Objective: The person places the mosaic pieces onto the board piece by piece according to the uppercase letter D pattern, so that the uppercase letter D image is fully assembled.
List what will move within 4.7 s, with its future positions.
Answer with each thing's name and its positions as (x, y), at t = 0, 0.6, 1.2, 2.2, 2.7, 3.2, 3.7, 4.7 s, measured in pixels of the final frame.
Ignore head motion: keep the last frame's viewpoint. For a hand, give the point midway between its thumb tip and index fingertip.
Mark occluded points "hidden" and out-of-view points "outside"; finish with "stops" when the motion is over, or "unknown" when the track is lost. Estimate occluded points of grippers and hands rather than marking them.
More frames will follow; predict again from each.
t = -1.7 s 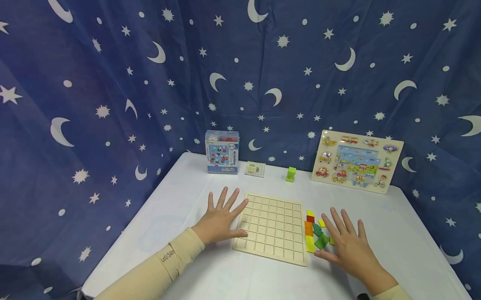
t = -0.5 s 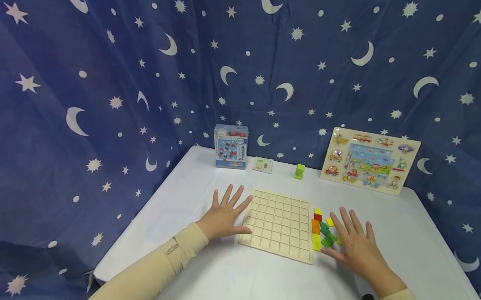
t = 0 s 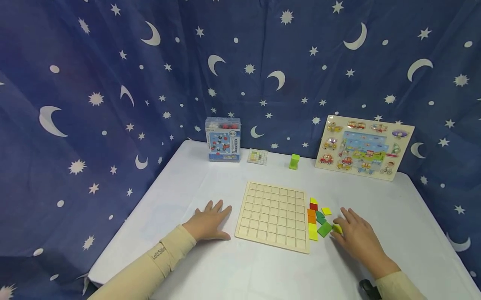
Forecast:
green square mosaic tile: (327, 227) (327, 227) (326, 225) (326, 223) (308, 215) (283, 207) (265, 198) (258, 193)
right hand: (331, 231) (329, 231) (329, 231) (328, 228) (310, 219) (286, 210) (267, 200) (259, 195)

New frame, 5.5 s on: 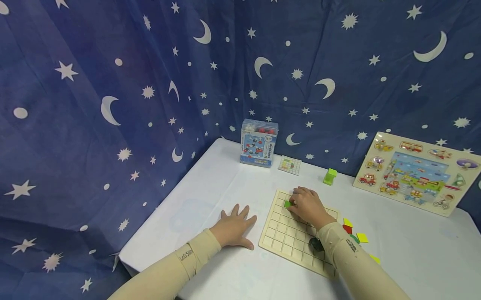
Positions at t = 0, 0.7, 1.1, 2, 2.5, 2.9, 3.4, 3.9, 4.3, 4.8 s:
green square mosaic tile: hidden hidden hidden (357, 262) (358, 261) (357, 260) (358, 260) (357, 254) (347, 241) (325, 224)
right hand: (288, 207) (292, 206) (314, 216) (357, 264) (359, 267) (358, 265) (359, 264) (358, 259) (349, 244) (328, 227)

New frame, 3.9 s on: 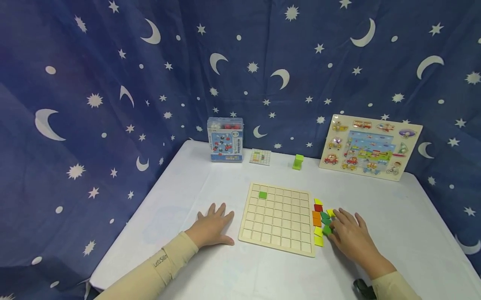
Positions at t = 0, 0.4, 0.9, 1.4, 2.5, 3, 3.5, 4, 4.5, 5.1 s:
green square mosaic tile: (327, 230) (317, 220) (297, 208) (276, 199) (270, 197) stops
right hand: (329, 235) (319, 223) (299, 211) (279, 201) (271, 198) (274, 198) (311, 203) (336, 215) (332, 217) (332, 217)

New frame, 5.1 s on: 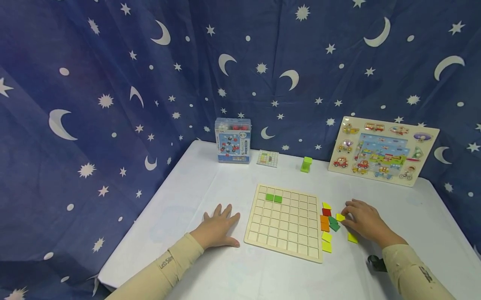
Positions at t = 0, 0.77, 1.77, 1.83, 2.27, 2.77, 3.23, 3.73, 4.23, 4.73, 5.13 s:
yellow square mosaic tile: (340, 217) (313, 204) (286, 200) stops
right hand: (341, 222) (313, 208) (287, 203) (287, 203) (288, 203) (317, 210) (326, 222) (324, 220) (326, 235) stops

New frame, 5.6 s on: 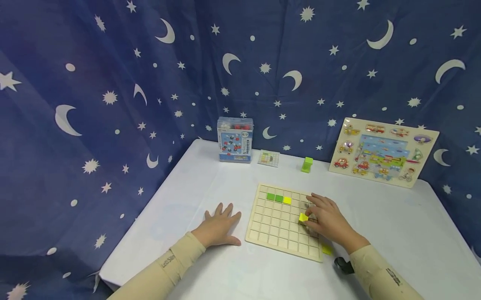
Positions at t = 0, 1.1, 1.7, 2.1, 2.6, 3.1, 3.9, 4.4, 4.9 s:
yellow square mosaic tile: (304, 217) (270, 204) stops
right hand: (304, 222) (270, 205) (277, 206) (319, 216) (351, 241) stops

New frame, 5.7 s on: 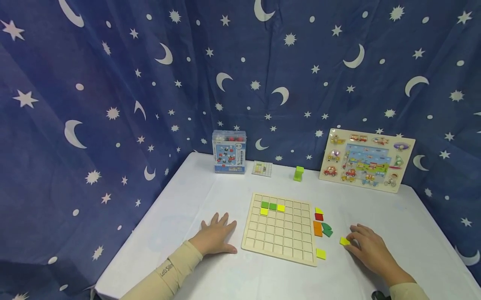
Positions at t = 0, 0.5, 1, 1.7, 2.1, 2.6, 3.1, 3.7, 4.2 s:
yellow square mosaic tile: (345, 242) (318, 228) (276, 218) (263, 218) stops
right hand: (345, 246) (317, 232) (275, 221) (263, 220) (263, 221) (267, 220) (306, 239) (318, 251) (318, 249)

